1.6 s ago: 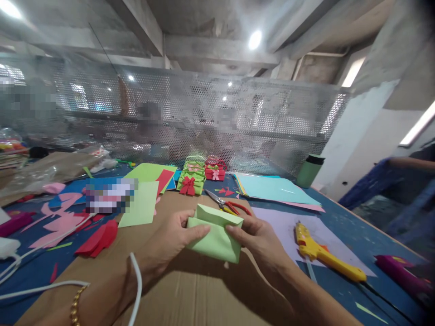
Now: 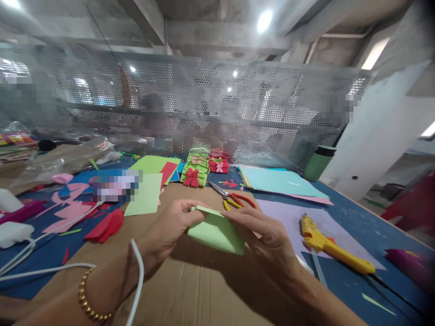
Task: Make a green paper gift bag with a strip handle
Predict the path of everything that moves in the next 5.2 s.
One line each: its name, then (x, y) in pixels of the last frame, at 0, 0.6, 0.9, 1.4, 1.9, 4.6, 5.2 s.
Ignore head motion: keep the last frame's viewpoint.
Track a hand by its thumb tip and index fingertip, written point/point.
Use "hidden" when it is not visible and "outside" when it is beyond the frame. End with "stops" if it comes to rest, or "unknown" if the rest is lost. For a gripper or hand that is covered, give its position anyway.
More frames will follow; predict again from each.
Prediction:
folded light green paper bag body: (216, 231) (212, 233) (212, 232) (217, 233) (217, 238) (223, 240) (221, 248)
left hand: (208, 220)/(214, 216) (200, 210)/(208, 214) (211, 212)/(209, 210) (210, 214)/(213, 211) (215, 217)/(208, 223) (214, 218)/(207, 230) (223, 229)/(218, 234)
right hand: (235, 224)/(220, 216) (235, 232)/(214, 221) (232, 238)/(214, 217) (228, 224)/(230, 240) (227, 229)/(231, 242) (226, 227)/(243, 242) (224, 231)/(241, 248)

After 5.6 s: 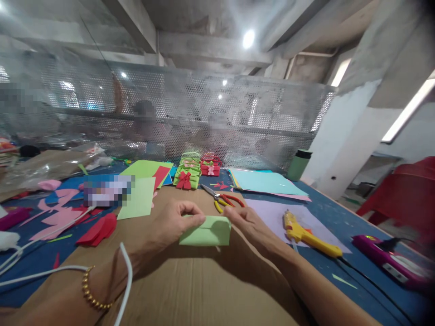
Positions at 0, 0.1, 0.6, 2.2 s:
left hand: (205, 217)/(201, 224) (206, 218)/(202, 225) (207, 217)/(200, 221) (208, 230)/(206, 231)
right hand: (222, 207)/(223, 231) (217, 215)/(224, 234) (218, 214)/(232, 228) (211, 232)/(223, 239)

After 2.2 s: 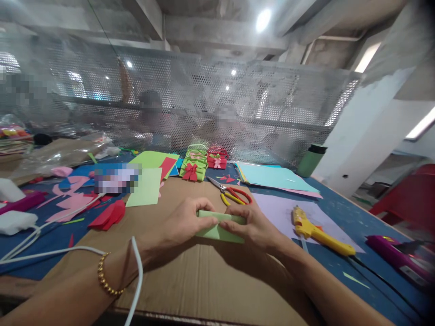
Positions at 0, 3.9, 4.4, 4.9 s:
folded light green paper bag body: (221, 227) (215, 228) (215, 230) (215, 235)
left hand: (216, 222)/(213, 223) (219, 222)/(213, 227) (221, 222)/(214, 228) (221, 225)/(211, 233)

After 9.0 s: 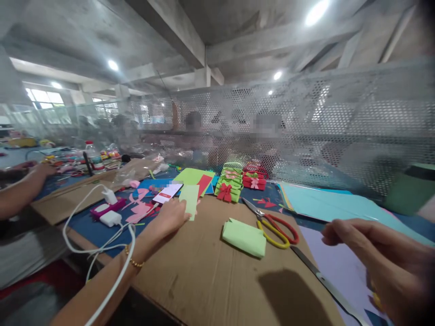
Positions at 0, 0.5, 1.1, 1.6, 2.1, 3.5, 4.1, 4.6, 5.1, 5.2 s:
light green paper strip: (188, 200) (210, 231) (266, 311) (248, 307) (250, 300) (248, 292) (253, 294) (255, 297) (262, 296) (261, 296)

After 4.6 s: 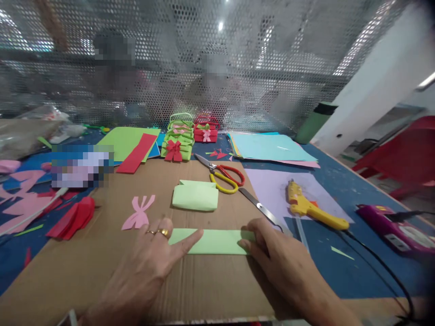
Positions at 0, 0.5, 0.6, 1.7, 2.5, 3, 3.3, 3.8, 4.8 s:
left hand: (163, 238)/(200, 230) (171, 245)/(208, 239) (172, 246)/(208, 239) (170, 247)/(204, 237) (167, 249)/(204, 238) (165, 246)/(200, 235) (165, 249)/(200, 236) (170, 258)/(199, 242) (136, 284)/(155, 251)
right hand: (247, 239)/(248, 236) (260, 247)/(256, 259) (235, 268)/(232, 262) (258, 234)/(257, 241) (252, 231)/(253, 242) (254, 232)/(254, 243) (254, 230)/(254, 242) (252, 232)/(253, 234) (250, 230)/(253, 234)

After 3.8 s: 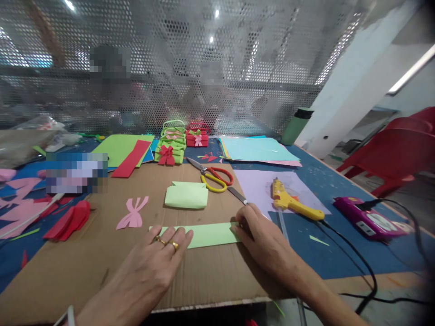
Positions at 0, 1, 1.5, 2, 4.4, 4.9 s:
flat metal knife: (239, 197) (239, 197) (239, 197) (239, 197) (239, 197) (260, 212)
left hand: (162, 252)/(190, 237) (131, 279)/(149, 248) (191, 259)/(201, 236) (191, 264)/(201, 238) unknown
right hand: (239, 226)/(239, 227) (237, 223)/(240, 227) (243, 220)/(239, 224) (220, 263)/(218, 264) (284, 206)/(283, 207) (271, 213)/(271, 218)

